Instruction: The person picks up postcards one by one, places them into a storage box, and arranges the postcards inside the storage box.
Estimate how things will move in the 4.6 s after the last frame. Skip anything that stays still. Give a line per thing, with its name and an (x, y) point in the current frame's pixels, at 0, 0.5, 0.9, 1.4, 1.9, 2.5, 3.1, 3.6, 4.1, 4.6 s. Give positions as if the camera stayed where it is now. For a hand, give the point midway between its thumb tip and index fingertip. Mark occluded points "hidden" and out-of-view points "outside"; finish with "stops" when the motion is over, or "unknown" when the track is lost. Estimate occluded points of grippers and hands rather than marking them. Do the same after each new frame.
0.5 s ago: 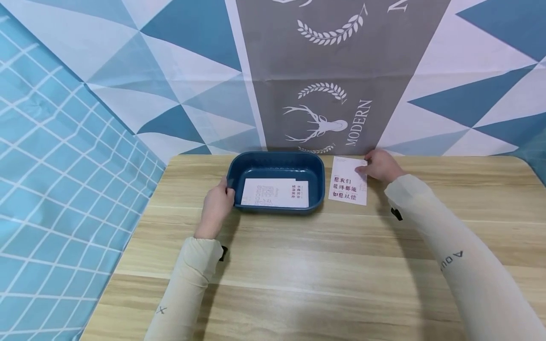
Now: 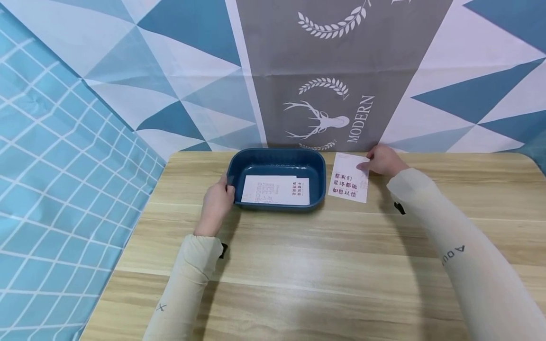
white postcard with large red Chinese characters: (350, 178) (349, 178) (349, 179) (348, 183) (358, 181) (378, 180) (370, 175) (367, 173) (358, 164) (346, 164)
right hand: (361, 164) (361, 165) (363, 167) (359, 165) (370, 160) (394, 161) (393, 158) (393, 158) (386, 155) (374, 159)

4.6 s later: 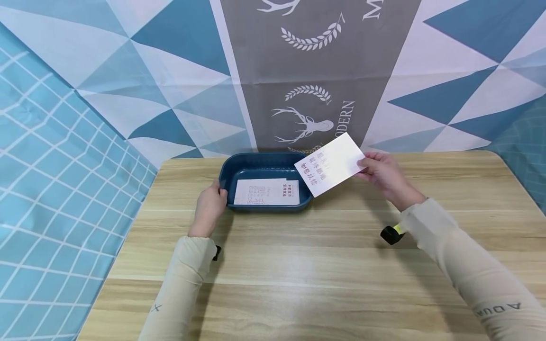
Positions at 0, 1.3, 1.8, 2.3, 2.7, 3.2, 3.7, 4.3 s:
white postcard with large red Chinese characters: (330, 165) (293, 176) (283, 175) (270, 179) (267, 182) (264, 185) (266, 187) (269, 192)
right hand: (355, 160) (311, 177) (296, 175) (283, 178) (279, 179) (278, 185) (288, 190) (291, 189)

